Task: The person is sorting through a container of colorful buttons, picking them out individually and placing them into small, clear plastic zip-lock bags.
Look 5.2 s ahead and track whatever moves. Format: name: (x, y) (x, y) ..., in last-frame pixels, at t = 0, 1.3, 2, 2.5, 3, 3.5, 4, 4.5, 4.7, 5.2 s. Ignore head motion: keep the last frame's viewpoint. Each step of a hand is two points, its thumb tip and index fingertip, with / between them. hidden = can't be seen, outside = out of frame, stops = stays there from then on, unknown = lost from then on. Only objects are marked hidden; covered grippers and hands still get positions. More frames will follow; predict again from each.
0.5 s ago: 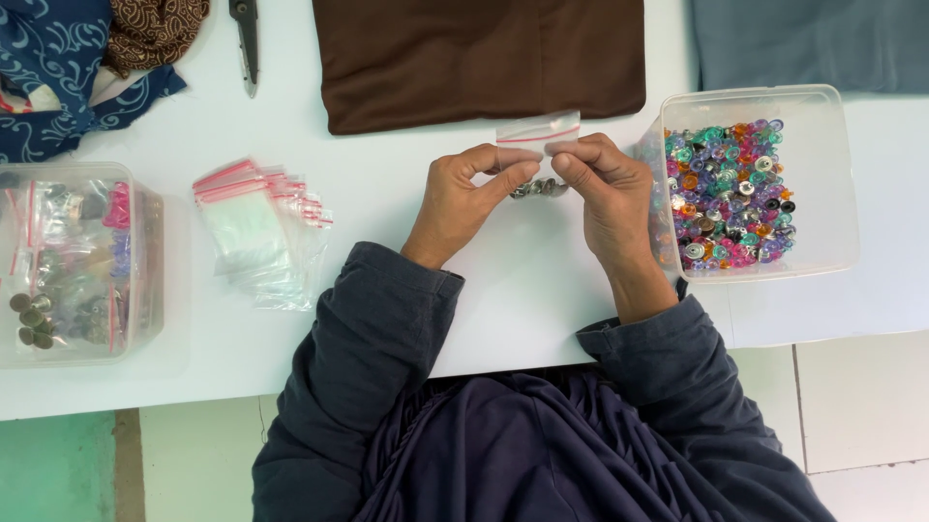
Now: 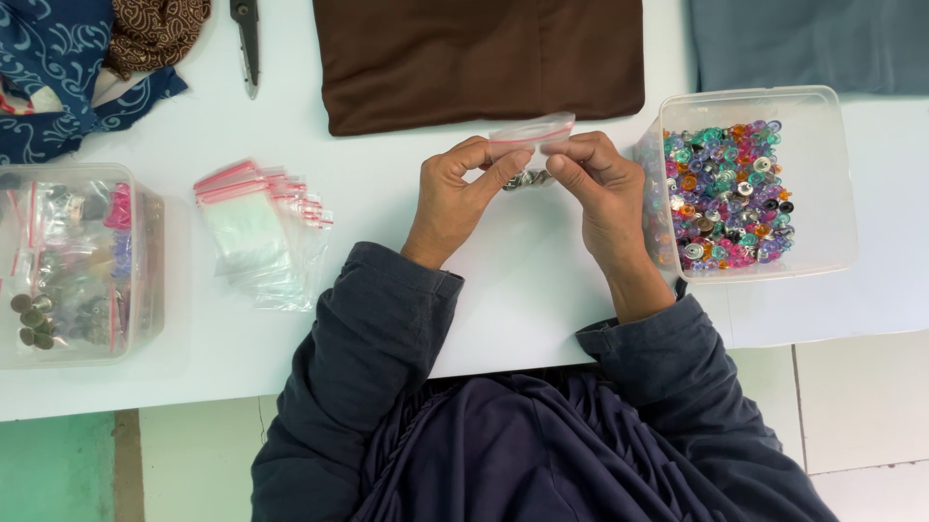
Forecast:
small clear zip-lock bag with silver buttons: (531, 152) (557, 171) (542, 167) stops
left hand: (527, 158)/(528, 164) (561, 201)/(560, 200) (532, 163)/(530, 158) (535, 162)/(531, 161) (524, 155)/(523, 148) (523, 153)/(523, 143) (519, 149)/(523, 149) stops
right hand: (548, 155)/(548, 149) (550, 159)/(551, 158) (544, 158)/(546, 167) (552, 157)/(549, 173) (567, 150)/(553, 173) (569, 145)/(559, 147) stops

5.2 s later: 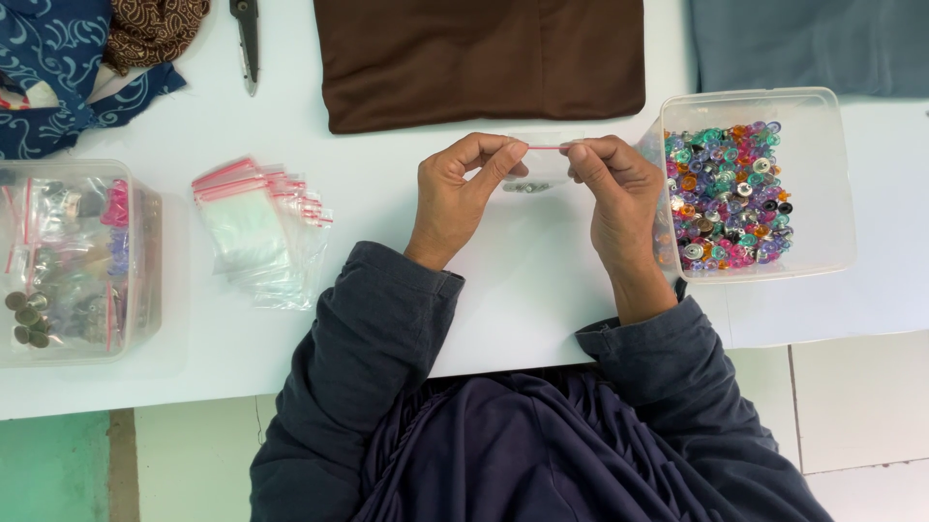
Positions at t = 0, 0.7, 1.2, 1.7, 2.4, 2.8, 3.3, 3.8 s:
left hand: (520, 147)/(525, 154) (523, 149)/(527, 149) (539, 163)/(539, 161) (535, 163)/(534, 159) (543, 170)/(540, 152) (537, 163)/(536, 159) (519, 148)/(519, 151) (539, 163)/(532, 146)
right hand: (576, 144)/(566, 147) (569, 149)/(562, 152) (543, 164)/(543, 163) (560, 155)/(550, 157) (555, 156)/(553, 158) (567, 148)/(560, 160) (509, 198)/(516, 193) (529, 171)/(526, 177)

